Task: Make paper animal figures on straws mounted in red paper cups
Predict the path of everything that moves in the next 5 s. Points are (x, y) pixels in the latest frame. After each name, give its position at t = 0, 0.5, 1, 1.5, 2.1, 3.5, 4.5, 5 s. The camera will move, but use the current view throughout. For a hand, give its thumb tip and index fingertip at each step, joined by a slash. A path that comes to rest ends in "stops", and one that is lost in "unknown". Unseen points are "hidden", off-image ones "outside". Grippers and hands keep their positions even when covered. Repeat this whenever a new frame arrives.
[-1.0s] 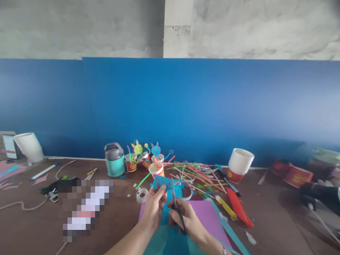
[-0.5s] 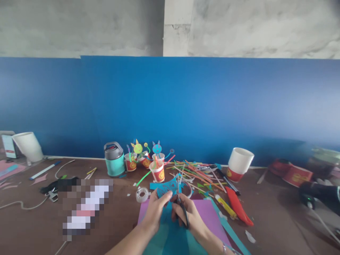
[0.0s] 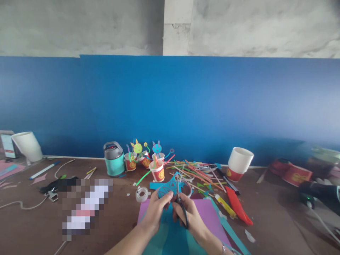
left hand: (173, 193)/(168, 201) (174, 193)/(171, 195) (175, 195)/(172, 194) (174, 193)/(169, 195) (173, 191)/(165, 201) (172, 193)/(172, 192) (172, 190)/(171, 200) (172, 191)/(174, 202)
right hand: (169, 202)/(173, 206) (169, 202)/(174, 207) (170, 201)/(174, 205) (170, 201)/(174, 205) (170, 202)/(173, 205) (170, 202)/(174, 204) (166, 208)/(173, 206) (167, 206)/(173, 207)

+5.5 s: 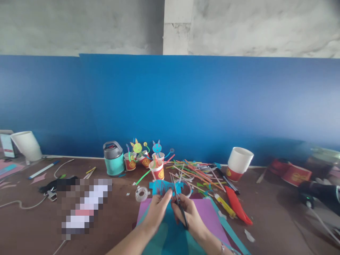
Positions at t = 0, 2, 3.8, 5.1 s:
left hand: (174, 189)/(173, 201) (169, 189)/(166, 197) (169, 187)/(169, 181) (168, 188)/(167, 181)
right hand: (168, 204)/(173, 207) (168, 205)/(173, 207) (170, 204)/(170, 192) (169, 205)/(170, 194)

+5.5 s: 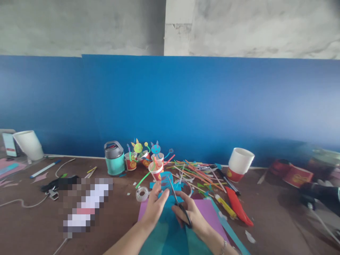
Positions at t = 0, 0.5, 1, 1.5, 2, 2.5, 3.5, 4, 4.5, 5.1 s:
blue paper piece with drawn outlines: (167, 182) (169, 180) (170, 181) (172, 180) (173, 181) (174, 183) (176, 188) (178, 189) (178, 191) (177, 193)
left hand: (169, 189)/(170, 182) (170, 190)/(173, 188) stops
right hand: (170, 205)/(170, 194) (169, 205)/(170, 194) (169, 206)/(169, 195) (169, 206)/(170, 195) (170, 205)/(170, 196) (169, 206)/(170, 196) (168, 207)/(171, 200) (168, 208)/(171, 199) (169, 207)/(170, 201) (168, 206)/(172, 203)

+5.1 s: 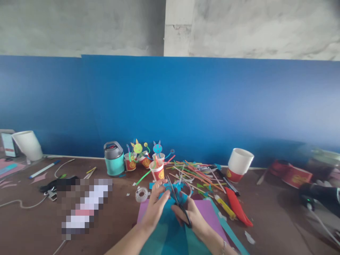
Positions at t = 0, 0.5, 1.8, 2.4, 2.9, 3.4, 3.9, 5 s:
black-handled scissors: (178, 204) (177, 204) (177, 204) (177, 205) (177, 205) (180, 201) (189, 193) (183, 199)
blue paper piece with drawn outlines: (177, 193) (174, 193) (172, 193) (171, 193) (171, 194) (173, 193) (177, 191) (168, 184)
left hand: (168, 191)/(170, 193) (167, 190)/(169, 191) (167, 188)/(169, 190) (165, 187)/(168, 188) (162, 187)/(164, 193) (170, 190)/(170, 197) (165, 189)/(168, 189) (170, 189)/(171, 190)
right hand: (168, 207)/(172, 203) (168, 206)/(169, 197) (169, 208)/(169, 199) (170, 210)/(170, 201) (170, 211)/(169, 205) (171, 203)/(177, 208) (182, 191)/(187, 202) (174, 198)/(173, 200)

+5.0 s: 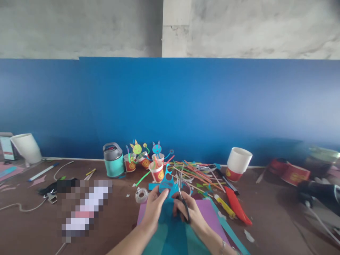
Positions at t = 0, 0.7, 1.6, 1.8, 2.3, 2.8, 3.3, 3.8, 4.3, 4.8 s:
left hand: (169, 189)/(171, 190) (173, 193)/(174, 196) (169, 189)/(170, 193) (168, 189)/(168, 192) (169, 189)/(167, 197) (168, 189)/(166, 199) (167, 188)/(163, 199) (169, 188)/(166, 197) (171, 189)/(173, 193) (170, 189)/(172, 192)
right hand: (174, 198)/(173, 200) (168, 206)/(175, 209) (168, 202)/(172, 209) (169, 204)/(172, 210) (169, 203)/(172, 207) (168, 205)/(173, 207) (167, 205)/(172, 208) stops

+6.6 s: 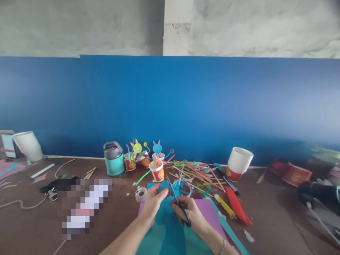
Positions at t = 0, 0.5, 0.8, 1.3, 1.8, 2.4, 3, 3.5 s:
black-handled scissors: (178, 203) (177, 203) (181, 199) (189, 194) (181, 199) (177, 205) stops
blue paper piece with drawn outlines: (169, 189) (170, 189) (172, 190) (178, 195) (170, 186) (171, 188) stops
left hand: (169, 189)/(168, 194) (169, 189)/(169, 193) (169, 189)/(168, 188) (178, 200)/(173, 203) (169, 187)/(170, 191) (170, 190)/(171, 192) (169, 189)/(165, 196) (170, 192)/(167, 196)
right hand: (169, 205)/(173, 212) (168, 205)/(174, 212) (172, 198)/(175, 204) (182, 190)/(185, 201) (172, 198)/(174, 202) (168, 207)/(171, 211) (169, 206)/(174, 214) (168, 209)/(172, 214)

